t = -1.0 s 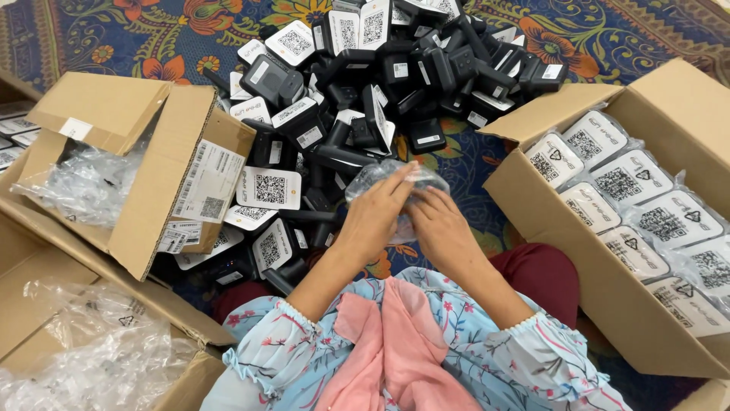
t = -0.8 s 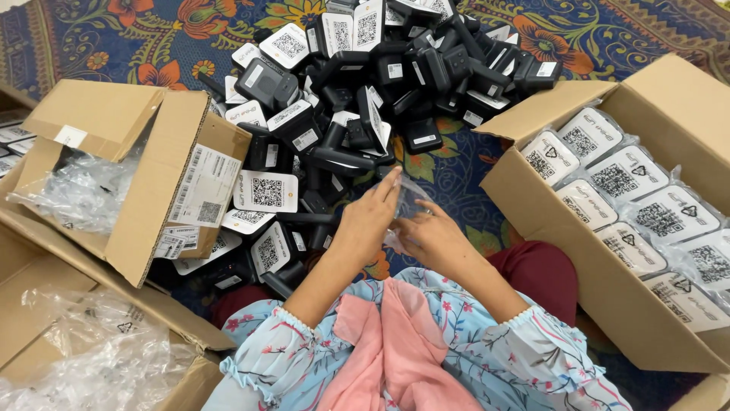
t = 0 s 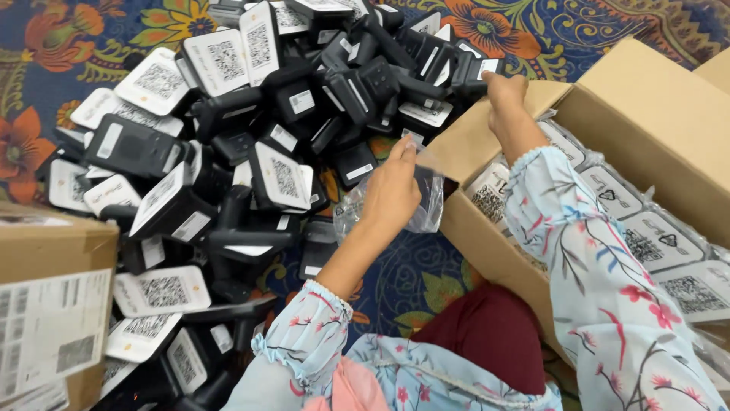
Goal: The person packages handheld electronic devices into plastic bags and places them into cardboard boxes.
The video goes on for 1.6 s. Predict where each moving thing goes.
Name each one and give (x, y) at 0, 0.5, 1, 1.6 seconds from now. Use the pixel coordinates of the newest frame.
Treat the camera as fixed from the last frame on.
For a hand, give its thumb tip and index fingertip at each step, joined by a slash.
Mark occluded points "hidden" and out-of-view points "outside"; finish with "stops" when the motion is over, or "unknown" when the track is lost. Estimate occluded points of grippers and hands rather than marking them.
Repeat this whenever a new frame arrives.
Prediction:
clear plastic bag: (394, 202) (430, 185) (335, 275) (305, 326)
black handheld device with white label: (474, 72) (491, 70) (381, 268) (358, 330)
left hand: (403, 177)/(407, 145) (410, 177)/(415, 145) (303, 273)/(303, 237) (280, 327)/(282, 285)
right hand: (484, 71)/(501, 74) (499, 70)/(502, 75) (398, 245)/(405, 235) (381, 329)/(372, 275)

